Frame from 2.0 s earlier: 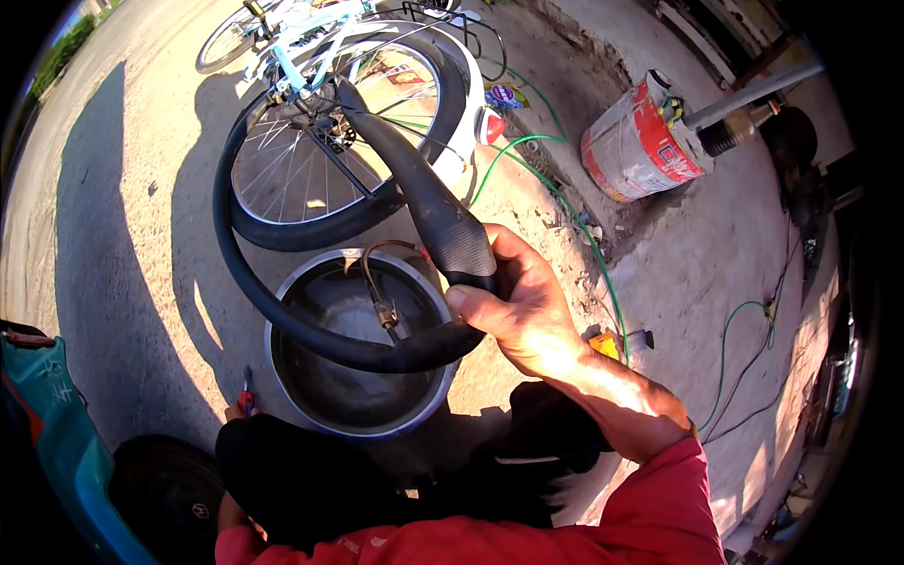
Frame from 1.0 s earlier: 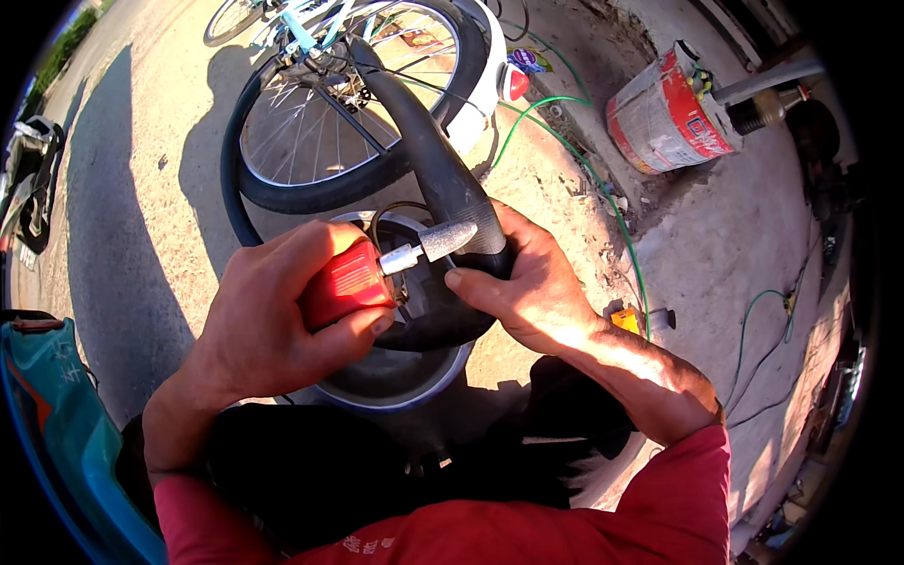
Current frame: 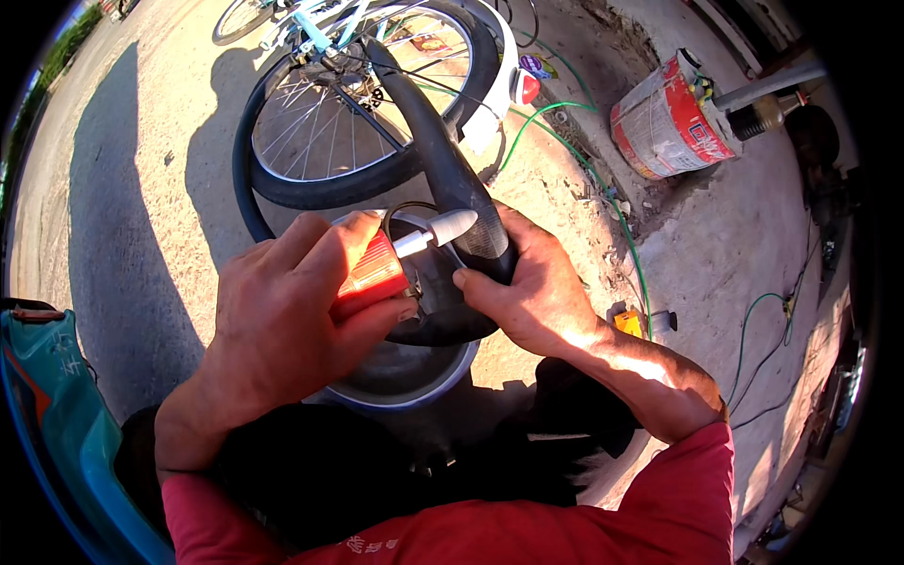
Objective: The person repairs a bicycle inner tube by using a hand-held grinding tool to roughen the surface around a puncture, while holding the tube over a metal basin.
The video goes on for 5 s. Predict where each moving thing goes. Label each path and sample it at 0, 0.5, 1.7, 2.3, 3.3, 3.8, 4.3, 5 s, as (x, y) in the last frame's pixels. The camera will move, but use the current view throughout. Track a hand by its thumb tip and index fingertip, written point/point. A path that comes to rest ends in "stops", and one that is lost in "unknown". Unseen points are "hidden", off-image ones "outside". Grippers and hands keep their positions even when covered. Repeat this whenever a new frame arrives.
black bicycle inner tube: (458, 189) (457, 195) (448, 198) (447, 205) (492, 229) (456, 235) (450, 229) (477, 149)
red hand-held grinding tool: (376, 268) (381, 277) (374, 283) (381, 295) (451, 185) (390, 181) (368, 175) (346, 248)
left hand: (388, 308)/(366, 221) (391, 318)/(371, 228) (382, 329)/(363, 240) (382, 337)/(363, 250) (469, 233)/(466, 187) (408, 241)/(415, 157) (383, 230)/(394, 146) (365, 303)/(345, 173)
right hand: (461, 273)/(456, 226) (458, 276)/(452, 216) (454, 278)/(450, 213) (448, 280)/(449, 215) (481, 264)/(478, 225) (449, 289)/(437, 250) (442, 286)/(435, 226) (463, 245)/(461, 187)

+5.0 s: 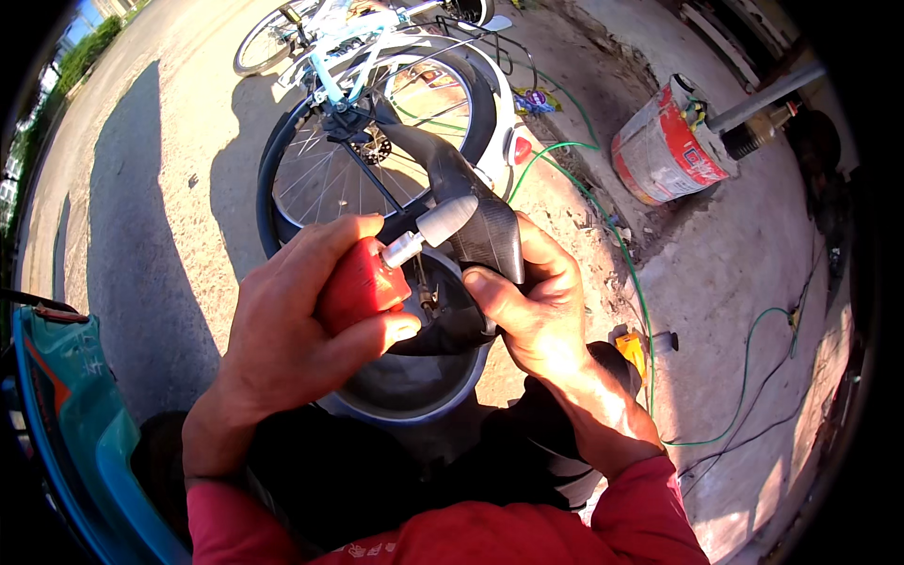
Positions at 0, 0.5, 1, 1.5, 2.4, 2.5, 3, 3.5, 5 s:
black bicycle inner tube: (473, 198) (460, 205) (455, 217) (450, 220) (452, 228) (452, 226) (449, 228) (447, 230) (432, 237)
red hand-held grinding tool: (370, 277) (382, 290) (387, 302) (384, 306) (372, 318) (364, 306) (359, 310) (362, 318) (369, 325)
left hand: (384, 321)/(370, 219) (408, 325)/(386, 233) (404, 336)/(393, 245) (407, 337)/(389, 250) (378, 350)/(372, 269) (378, 338)/(364, 254) (376, 348)/(357, 264) (373, 353)/(359, 269) (378, 362)/(365, 280)
right hand: (463, 276)/(460, 229) (461, 285)/(457, 239) (456, 290)/(453, 247) (453, 299)/(448, 255) (459, 304)/(453, 245) (460, 305)/(452, 246) (462, 307)/(452, 251) (461, 310)/(450, 257) (453, 318)/(441, 257)

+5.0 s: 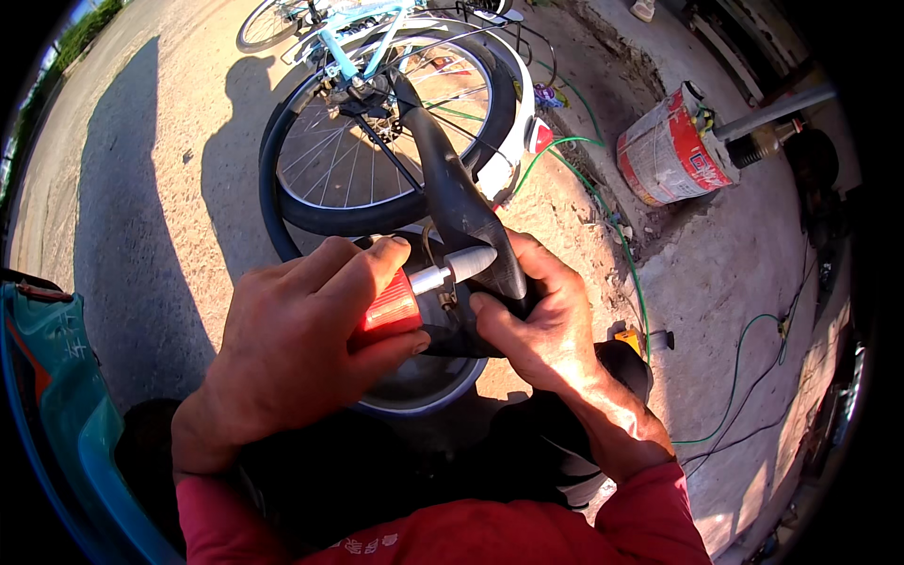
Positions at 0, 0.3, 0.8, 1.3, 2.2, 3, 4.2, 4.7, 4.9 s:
red hand-held grinding tool: (393, 302) (390, 300) (392, 301) (394, 305) (393, 297) (377, 287) (384, 288) (368, 291) (372, 294)
left hand: (399, 344)/(393, 251) (399, 338)/(386, 243) (399, 342)/(395, 252) (407, 346)/(399, 253) (407, 339)/(399, 244) (399, 326)/(382, 229) (404, 330)/(383, 235) (387, 336)/(366, 238) (392, 334)/(370, 237)

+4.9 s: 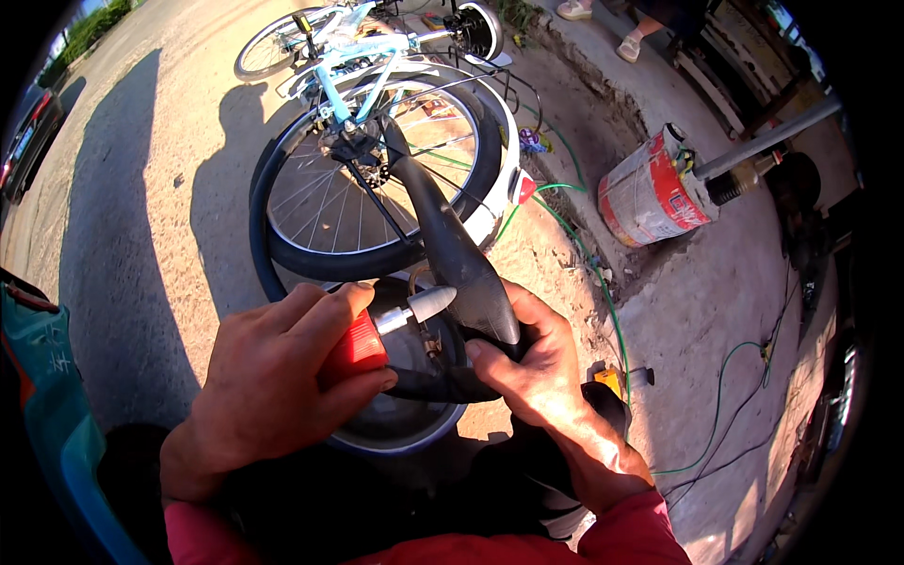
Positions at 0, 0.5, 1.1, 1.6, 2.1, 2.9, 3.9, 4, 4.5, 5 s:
red hand-held grinding tool: (360, 343) (367, 339) (364, 343) (374, 340) (367, 342) (364, 362) (378, 364) (381, 364) (366, 366) (375, 367)
left hand: (378, 381)/(359, 290) (387, 376)/(369, 289) (382, 384)/(365, 295) (388, 383)/(372, 293) (387, 381)/(369, 292) (382, 403)/(365, 310) (394, 407)/(382, 314) (393, 409)/(382, 316) (383, 408)/(368, 319) (391, 411)/(381, 318)
right hand: (472, 344)/(464, 281) (464, 352)/(454, 286) (468, 348)/(461, 285) (464, 349)/(456, 289) (467, 347)/(461, 288) (465, 348)/(463, 287) (453, 356)/(452, 288) (452, 357)/(451, 290) (458, 350)/(461, 285) (453, 361)/(451, 293)

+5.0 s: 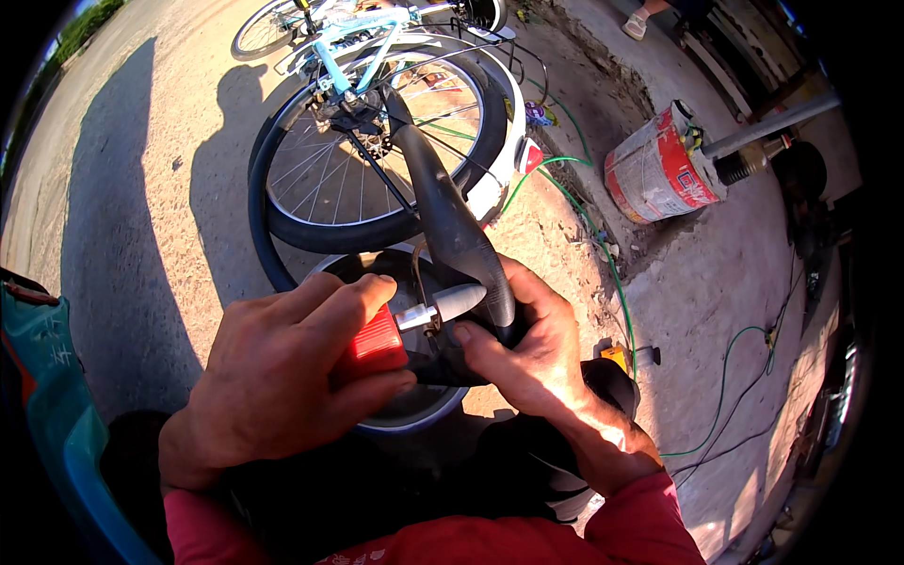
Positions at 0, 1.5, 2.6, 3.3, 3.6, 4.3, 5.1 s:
black bicycle inner tube: (459, 243) (458, 244) (457, 237) (481, 237) (474, 235) (462, 241) (455, 247)
red hand-held grinding tool: (377, 340) (387, 336) (384, 330) (364, 315) (369, 316) (369, 326) (362, 329)
left hand: (394, 387)/(383, 287) (405, 385)/(392, 284) (403, 371)/(386, 274) (390, 360)/(369, 260) (390, 362)/(374, 264) stops
right hand: (459, 334)/(457, 262) (461, 331)/(459, 258) (461, 328)/(461, 260) (475, 318)/(467, 254) (466, 322)/(465, 259) (458, 329)/(455, 267) (452, 329)/(447, 266)

